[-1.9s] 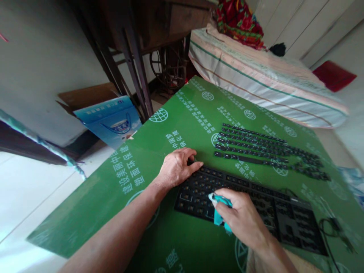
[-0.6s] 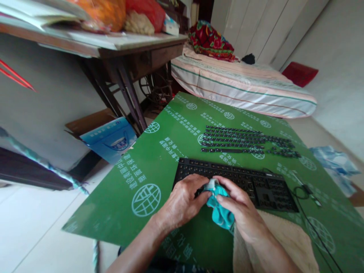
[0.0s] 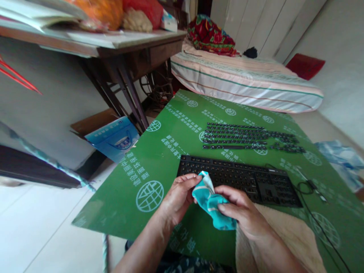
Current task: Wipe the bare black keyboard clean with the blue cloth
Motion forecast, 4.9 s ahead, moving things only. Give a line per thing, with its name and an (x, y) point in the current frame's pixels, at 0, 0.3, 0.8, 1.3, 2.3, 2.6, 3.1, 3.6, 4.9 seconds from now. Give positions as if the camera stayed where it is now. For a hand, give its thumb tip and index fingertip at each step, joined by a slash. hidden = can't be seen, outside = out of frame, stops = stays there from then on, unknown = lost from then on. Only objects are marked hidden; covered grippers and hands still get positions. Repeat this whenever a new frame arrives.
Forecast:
turquoise cloth with white stripes: (213, 201) (209, 199) (216, 202) (216, 196) (217, 210) (219, 208) (217, 217) (208, 206) (209, 201)
left hand: (204, 176)/(200, 186) (204, 176)/(199, 186) (193, 174)/(189, 180) (190, 172)/(189, 178) (192, 178)/(187, 171) (223, 231)/(218, 201) (218, 216)/(222, 215) (211, 198)/(205, 215) (217, 201)/(224, 213)
right hand: (218, 206)/(208, 196) (216, 200)/(211, 197) (244, 187)/(237, 184) (231, 188)/(229, 182) (229, 220)/(218, 212) (226, 211)/(221, 197) (217, 213)/(214, 186) (221, 207)/(212, 202) (220, 211)/(210, 197)

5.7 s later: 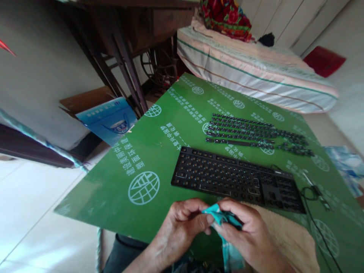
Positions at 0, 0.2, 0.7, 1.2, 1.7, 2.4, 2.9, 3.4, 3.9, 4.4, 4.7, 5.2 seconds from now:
turquoise cloth with white stripes: (226, 227) (233, 215) (219, 173) (217, 175) (212, 175) (205, 175) (201, 174) (190, 172) (187, 172) (194, 172) (207, 174) (204, 173)
left hand: (217, 216)/(216, 225) (212, 206)/(215, 207) (179, 203)/(184, 188) (179, 204)/(184, 189) (179, 204)/(184, 189) (178, 204)/(184, 190) (178, 204)/(183, 190) (178, 205)/(184, 191) (178, 204)/(183, 190) (179, 202)/(184, 189) stops
right hand: (215, 222)/(213, 223) (226, 203)/(221, 204) (221, 172)/(215, 174) (217, 175)/(211, 172) (216, 172)/(212, 180) (209, 170)/(207, 178) (206, 170)/(203, 178) (197, 168)/(194, 175) (191, 167)/(189, 174) (201, 168)/(198, 175) (211, 170)/(210, 177) (211, 169)/(208, 176)

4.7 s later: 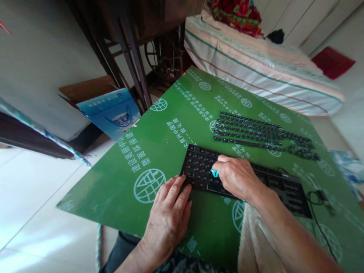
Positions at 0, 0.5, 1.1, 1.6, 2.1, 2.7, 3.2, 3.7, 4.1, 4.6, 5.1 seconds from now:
turquoise cloth with white stripes: (215, 173) (212, 172) (222, 174) (220, 173) (218, 166) (213, 164) (208, 162) (200, 161) (204, 161) (253, 172) (240, 167)
left hand: (187, 200)/(192, 187) (188, 200)/(192, 187) (188, 198)/(192, 186) (188, 199)/(192, 186) (187, 198)/(192, 186) (187, 200)/(192, 187) (186, 200)/(192, 187) (187, 199)/(192, 187) (187, 197)/(191, 184) (187, 196)/(188, 180) (204, 140)/(199, 137)
right hand: (220, 169)/(218, 177) (220, 169)/(216, 176) (226, 171)/(220, 176) (226, 171)/(222, 178) (223, 164)/(218, 168) (217, 162)/(213, 166) (213, 161)/(210, 166) (206, 160)/(202, 164) (210, 161)/(206, 165) (259, 172)/(249, 172) (245, 169)/(240, 172)

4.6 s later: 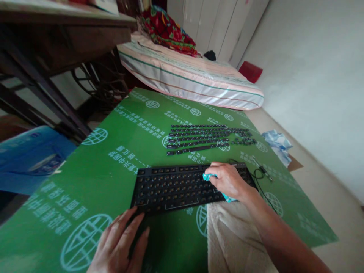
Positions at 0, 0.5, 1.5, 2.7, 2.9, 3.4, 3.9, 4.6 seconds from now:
turquoise cloth with white stripes: (208, 178) (197, 178) (184, 181) (169, 184) (175, 185) (188, 181) (187, 181) (189, 183)
left hand: (144, 236)/(143, 216) (153, 166)/(151, 163) (159, 164)/(158, 160) stops
right hand: (212, 176)/(205, 179) (201, 178)/(198, 182) (188, 180)/(186, 185) (177, 183)/(173, 187) (180, 183)/(178, 187) (193, 181)/(191, 185) stops

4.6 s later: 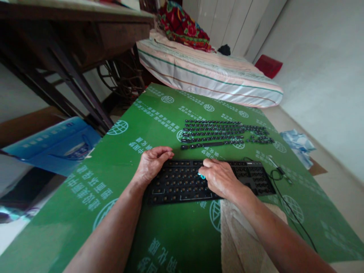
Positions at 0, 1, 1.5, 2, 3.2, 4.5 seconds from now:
turquoise cloth with white stripes: (202, 176) (210, 175) (214, 171) (214, 174) (222, 170) (220, 172)
right hand: (209, 174)/(205, 179) (216, 175)/(212, 179) (223, 173)/(216, 176) (222, 174)/(216, 178) (229, 170)/(222, 174) (228, 174)/(219, 175)

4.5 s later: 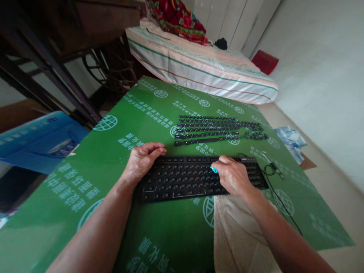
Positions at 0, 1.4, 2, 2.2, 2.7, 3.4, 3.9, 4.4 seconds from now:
right hand: (222, 171)/(213, 172) (219, 171)/(213, 174) (226, 171)/(218, 173) (223, 171)/(217, 174) (225, 171)/(220, 174) (225, 171)/(219, 174) (227, 171)/(221, 174) (230, 170)/(223, 174)

